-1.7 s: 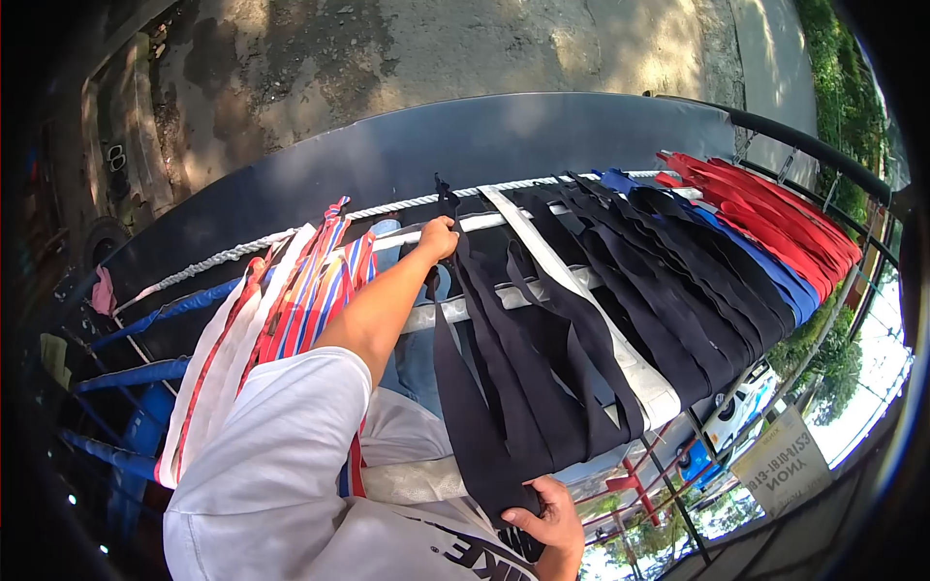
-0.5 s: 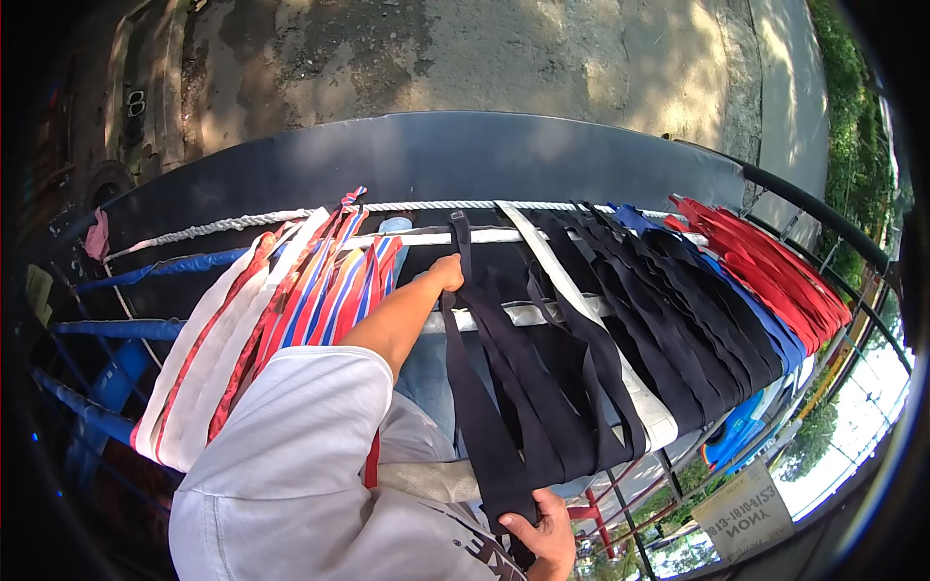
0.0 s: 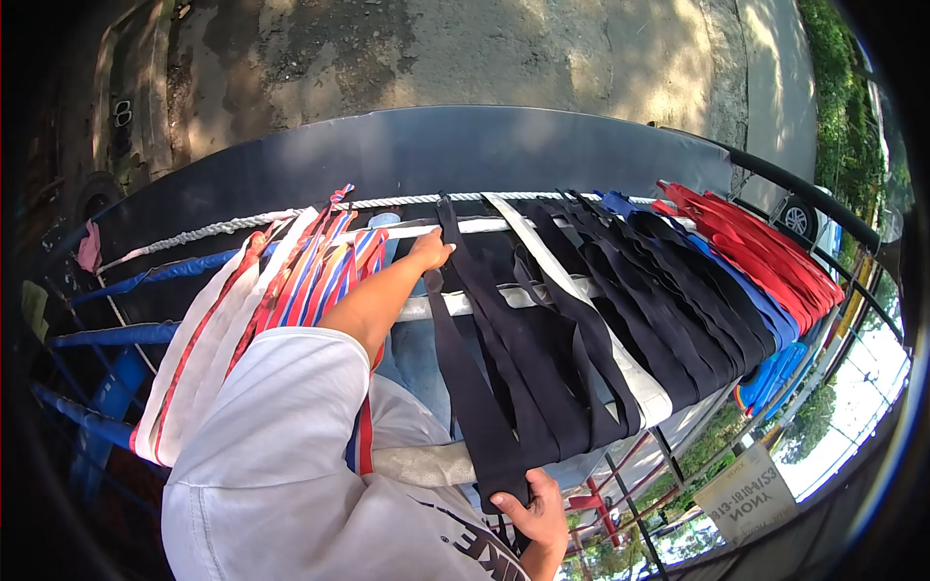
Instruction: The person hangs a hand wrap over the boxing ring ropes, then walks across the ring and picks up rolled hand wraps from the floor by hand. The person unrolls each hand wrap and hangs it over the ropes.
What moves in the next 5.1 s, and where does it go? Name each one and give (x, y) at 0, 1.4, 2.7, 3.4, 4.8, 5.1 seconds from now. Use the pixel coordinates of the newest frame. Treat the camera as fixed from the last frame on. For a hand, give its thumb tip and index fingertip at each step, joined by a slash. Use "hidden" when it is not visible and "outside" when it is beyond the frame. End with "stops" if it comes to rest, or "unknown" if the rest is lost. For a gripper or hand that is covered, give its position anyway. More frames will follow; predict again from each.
black hand wrap: (482, 428) (478, 402) (489, 498) (479, 550) (481, 471) (494, 521)
left hand: (452, 246)/(435, 229) (454, 203)/(461, 199) (462, 526)/(466, 496) (473, 575)/(480, 564) (446, 379)/(411, 353) (470, 554)/(458, 548)
right hand: (487, 499)/(507, 476) (484, 480)/(499, 463) (491, 501)/(472, 480) (494, 556)/(462, 527) (496, 528)/(476, 503) (509, 531)/(489, 508)

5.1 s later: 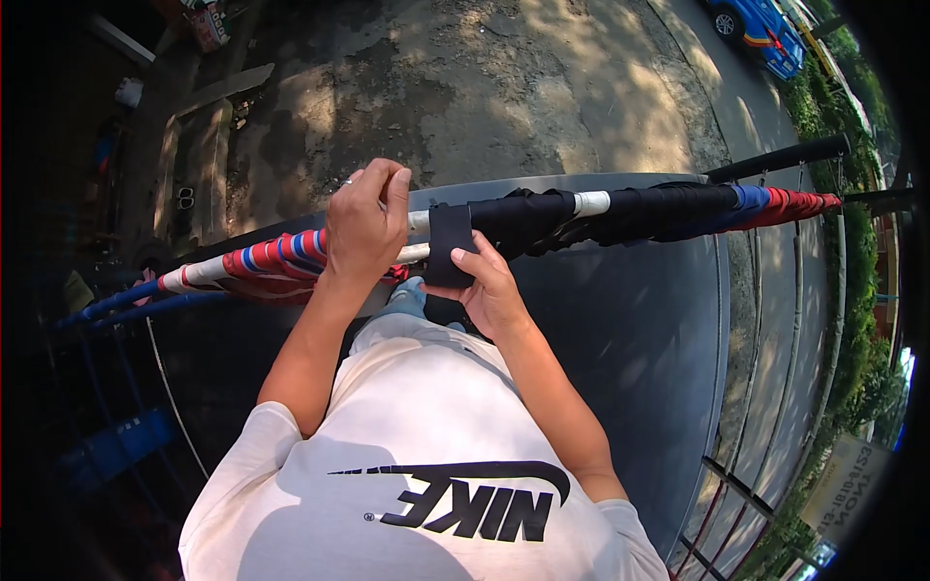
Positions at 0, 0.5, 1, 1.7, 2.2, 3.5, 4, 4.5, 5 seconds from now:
black hand wrap: (450, 244) (450, 242) (456, 250) (443, 262) (431, 274) (433, 282) (440, 277) stops
left hand: (408, 179)/(400, 170) (447, 272)/(430, 234) (452, 261)/(434, 257) (432, 243)/(436, 258) (418, 236)/(425, 244) (422, 260)/(421, 265) (445, 296)/(435, 304) (432, 268)/(433, 274) (440, 291)/(436, 297)
right hand: (462, 240)/(445, 234) (464, 244)/(443, 243) (464, 274)/(462, 248) (453, 285)/(441, 270) (439, 313)/(429, 286) (445, 336)/(439, 307) (461, 323)/(446, 305) (460, 325)/(440, 309) (455, 329)/(453, 305)

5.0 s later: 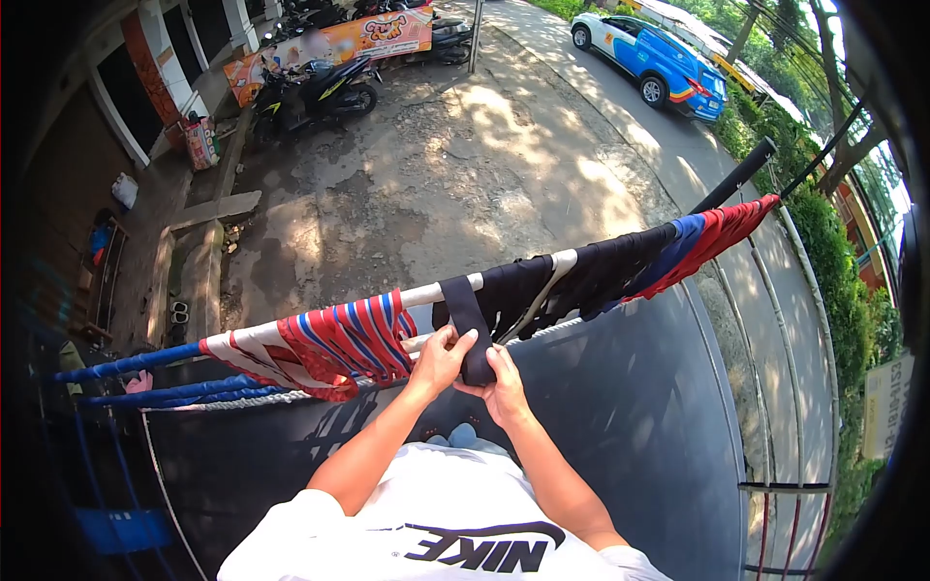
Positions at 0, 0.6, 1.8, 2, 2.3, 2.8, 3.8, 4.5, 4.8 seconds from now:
black hand wrap: (469, 325) (470, 330) (505, 361) (509, 379) (514, 398) (501, 412) (509, 457) (526, 502) (524, 513)
left hand: (470, 331)/(466, 340) (464, 330)/(456, 343) (515, 384)/(517, 383) (513, 382)/(516, 382) (503, 371)/(507, 374) (510, 426)/(512, 427) (521, 469)/(519, 471) (520, 485)/(521, 489) (537, 520)/(534, 521)
right hand: (487, 354)/(479, 344) (501, 352)/(474, 347) (549, 401)/(524, 399) (551, 421)/(525, 417) (559, 444)/(533, 434) (540, 453)/(517, 448) (542, 484)/(517, 486) (561, 527)/(539, 525) (560, 532)/(540, 529)

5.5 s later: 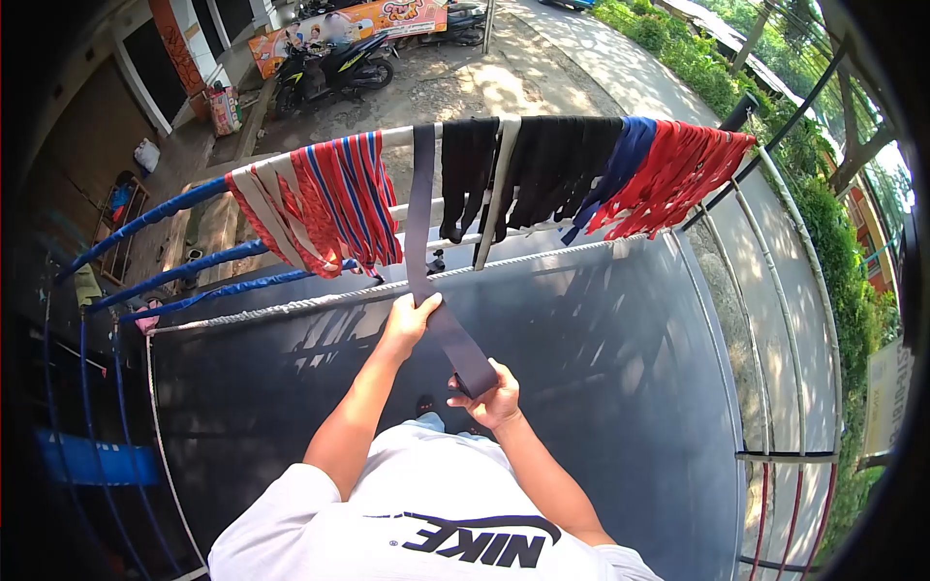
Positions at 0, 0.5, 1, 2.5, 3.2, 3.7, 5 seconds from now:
black hand wrap: (423, 290) (466, 313) (477, 330) (463, 361) (496, 384) (497, 391) (506, 367)
left hand: (439, 296)/(438, 306) (472, 326)/(472, 336) (484, 350)/(483, 355) (452, 346)/(448, 353) (487, 395)/(498, 388) (472, 384)/(480, 375) (499, 403)/(515, 380)
right hand: (492, 359)/(465, 358) (517, 369)/(490, 365) (523, 386)/(501, 383) (536, 434)/(502, 429) (538, 417)/(510, 403) (547, 427)/(522, 416) (526, 406)/(510, 392)

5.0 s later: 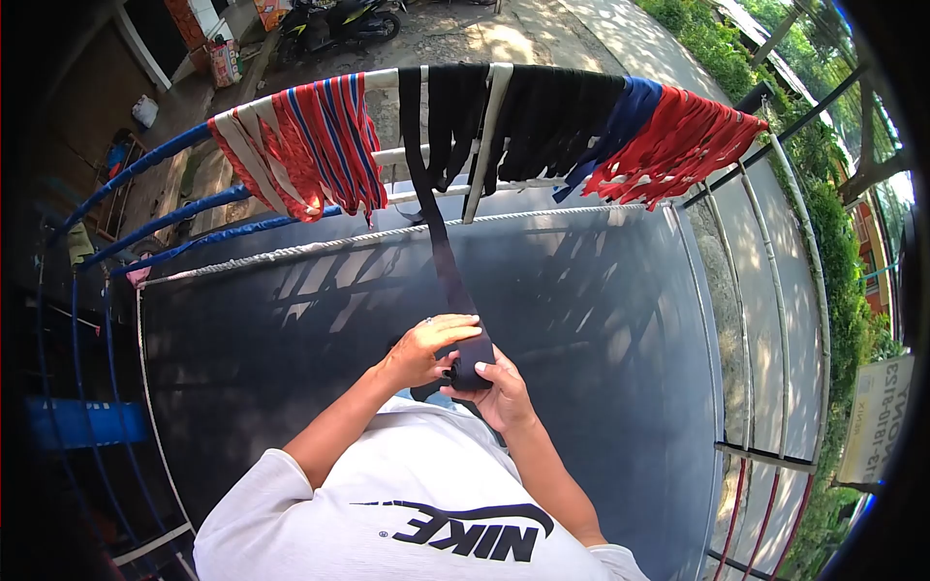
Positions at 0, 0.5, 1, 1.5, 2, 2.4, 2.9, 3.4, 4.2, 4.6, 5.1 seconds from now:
black hand wrap: (465, 317) (429, 305) (411, 293) (400, 259) (382, 127) (397, 161) (427, 236) (465, 273) (470, 296) (477, 299) (476, 313)
left hand: (457, 357)/(475, 333) (409, 299)/(428, 288) (393, 288)/(405, 280) (389, 284)/(392, 284) (378, 158)/(381, 162) (394, 222)/(385, 231) (415, 300)/(431, 293) (477, 364)/(475, 364) (459, 362)/(476, 345) (479, 304)/(471, 322) (474, 321)/(474, 331)
right hand: (481, 361)/(466, 345) (462, 344)/(446, 333) (458, 318)/(445, 313) (454, 189)/(454, 196) (414, 35)/(412, 49) (405, 174)/(411, 174) (440, 297)/(443, 301) (483, 343)/(477, 338) (487, 356)/(486, 356) (503, 379)/(502, 379) (505, 424)/(505, 416)

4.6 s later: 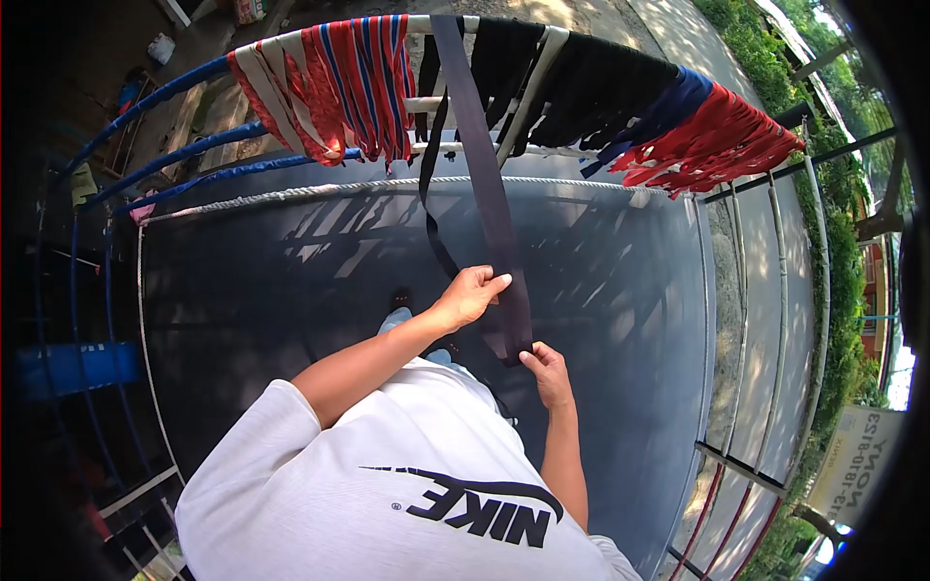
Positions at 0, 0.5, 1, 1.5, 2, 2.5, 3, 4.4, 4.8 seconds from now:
black hand wrap: (507, 269) (499, 281) (497, 285) (496, 290) (494, 305) (514, 311) (512, 323) (507, 325) (517, 323)
left hand: (511, 276)/(499, 293) (499, 291)/(497, 300) (498, 285)/(492, 295) (498, 272)/(499, 278) (486, 260)/(481, 268) (500, 267)/(487, 277) (489, 268)/(482, 276) (470, 280)/(462, 285) (432, 286)/(429, 286)
right hand: (521, 354)/(520, 354) (512, 397)/(512, 389) (525, 456)/(529, 455) (519, 499)/(526, 494) (550, 508)/(562, 506) (567, 519)/(569, 525) (587, 532)/(591, 538) (658, 548)/(660, 544) (806, 424)/(795, 407)

